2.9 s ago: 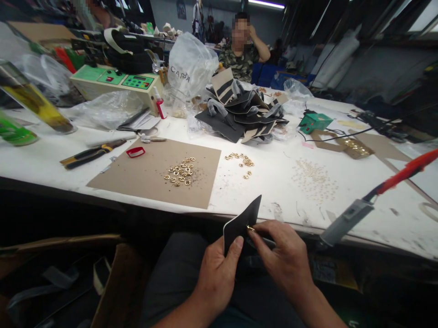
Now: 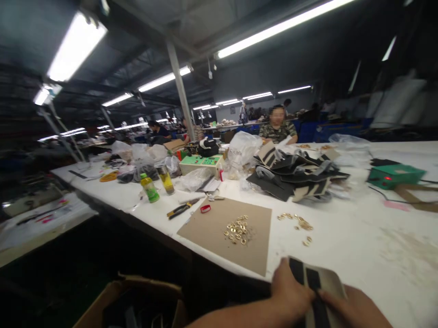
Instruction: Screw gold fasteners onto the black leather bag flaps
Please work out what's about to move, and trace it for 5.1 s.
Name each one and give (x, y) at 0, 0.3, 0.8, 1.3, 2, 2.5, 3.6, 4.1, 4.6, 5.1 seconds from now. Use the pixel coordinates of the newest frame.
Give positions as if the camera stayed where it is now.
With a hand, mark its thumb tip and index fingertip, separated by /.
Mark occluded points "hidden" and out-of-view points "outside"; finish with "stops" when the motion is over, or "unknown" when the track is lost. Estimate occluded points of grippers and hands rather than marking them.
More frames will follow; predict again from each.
black leather flap with striped beige back: (318, 296) outside outside (322, 316) (319, 321) outside (322, 315) (321, 314) (321, 312) outside
left hand: (318, 302)/(297, 266) (306, 290)/(301, 260) (318, 286)/(319, 274) (318, 286)/(317, 272) (318, 290)/(317, 274) (320, 292)/(318, 276) (329, 307)/(320, 283) unknown
right hand: (315, 286)/(319, 294) (322, 283)/(323, 288) (345, 273)/(346, 276) (406, 272)/(404, 267) (394, 276)/(394, 280) (403, 282)/(398, 286) unknown

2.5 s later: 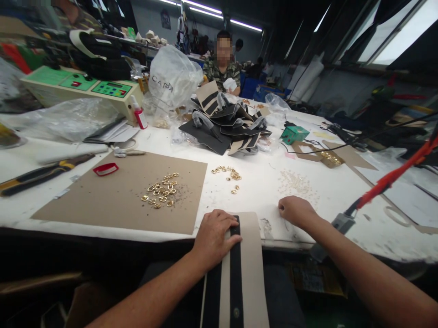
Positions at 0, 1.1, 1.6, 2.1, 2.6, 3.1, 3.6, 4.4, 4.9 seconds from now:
black leather flap with striped beige back: (236, 273) (238, 258) (237, 256) (237, 255) (236, 280) (236, 283) (239, 281) (236, 282) (235, 280)
gray electric screwdriver: (337, 230) (337, 230) (337, 230) (337, 230) (337, 230) (337, 230) (337, 230) (297, 204) (276, 201)
left hand: (239, 239)/(240, 227) (243, 249)/(240, 232) unknown

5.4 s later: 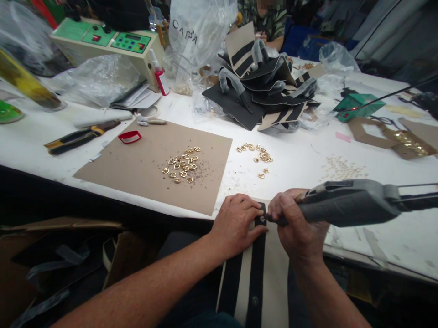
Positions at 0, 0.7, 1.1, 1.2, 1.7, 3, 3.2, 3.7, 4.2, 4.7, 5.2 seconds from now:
black leather flap with striped beige back: (255, 272) (255, 268) (258, 272) (258, 272) (261, 272) (261, 252) (258, 264) (261, 279) (265, 299) (273, 278) (297, 256)
gray electric screwdriver: (339, 204) (321, 193) (343, 204) (424, 230) (433, 277) (429, 265) stops
gold ring fastener: hidden hidden hidden hidden hidden hidden hidden hidden (269, 228) (273, 196) (281, 197)
left hand: (268, 231)/(265, 218) (267, 226)/(265, 216) (267, 230)/(266, 216) (268, 230)/(266, 215) (265, 226)/(266, 216) (262, 225)/(264, 214) (263, 227)/(266, 216) outside/(258, 244) (249, 245)/(254, 231) (256, 207)/(278, 217) (305, 277)/(300, 258)
right hand: (281, 195)/(284, 209) (269, 195)/(277, 208) (301, 198)/(295, 189) (358, 211)/(338, 199) (405, 265)/(390, 258) (312, 242)/(307, 230) (291, 270)/(280, 252) outside/(259, 304) unknown

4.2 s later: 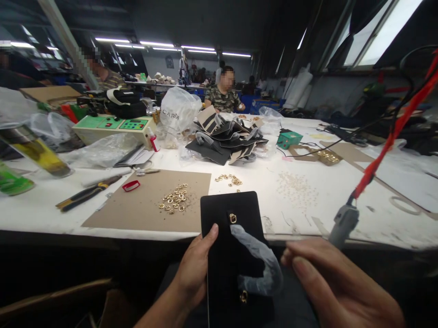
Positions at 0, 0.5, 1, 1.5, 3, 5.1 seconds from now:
black leather flap with striped beige back: (236, 260) (244, 253) (259, 237) (254, 227) outside hidden
gold ring fastener: (233, 218) (234, 201) (240, 201) (245, 200) hidden hidden
left hand: (220, 226)/(227, 225) (226, 210)/(242, 215) (258, 242)/(260, 238) (259, 239)/(264, 243) unknown
right hand: (296, 249)/(288, 243) (276, 276)/(281, 254) (279, 249)/(279, 240) (267, 249)/(268, 254) outside (256, 207)/(253, 204)

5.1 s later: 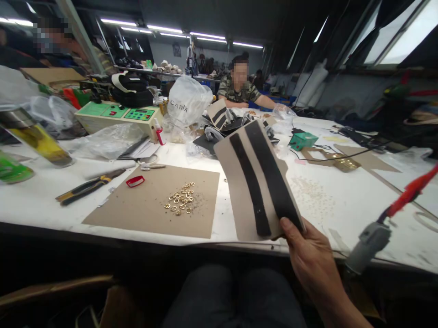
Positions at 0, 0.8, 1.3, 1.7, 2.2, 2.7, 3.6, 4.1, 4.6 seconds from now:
black leather flap with striped beige back: (259, 182) (226, 265) (216, 268) (206, 262) (210, 256) (235, 264) (246, 257) (257, 273) (262, 327)
gold ring fastener: hidden hidden hidden (186, 214) (230, 196) (240, 240) (247, 243) (249, 249) (258, 308)

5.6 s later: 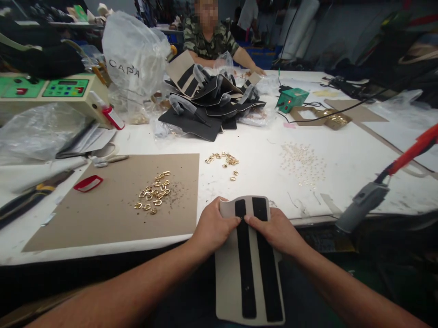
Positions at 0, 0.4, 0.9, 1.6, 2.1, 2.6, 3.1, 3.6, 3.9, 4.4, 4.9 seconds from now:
black leather flap with striped beige back: (249, 260) (250, 263) (250, 253) (245, 254) (245, 265) (247, 267) (247, 267) (247, 270) (245, 267) (248, 271) (245, 268)
gray electric screwdriver: (361, 207) (361, 207) (361, 207) (361, 207) (361, 207) (361, 207) (361, 207) (361, 207) (361, 207) (332, 199) (289, 189)
left hand: (238, 219)/(232, 212) (235, 213)/(231, 195) (243, 218)/(243, 208) (244, 220)/(241, 208) (247, 224)/(242, 210) (246, 222)/(242, 209) (247, 222)/(242, 210) (247, 223)/(243, 209) (245, 221)/(244, 210) (246, 222)/(244, 211) (248, 224)/(244, 211)
right hand: (246, 217)/(243, 218) (246, 212)/(246, 215) (269, 197)/(270, 197) (296, 192)/(295, 194) (292, 190)/(291, 192) (242, 213)/(242, 217) (241, 213)/(242, 214) (254, 207)/(251, 203) (329, 221)/(339, 216) unknown

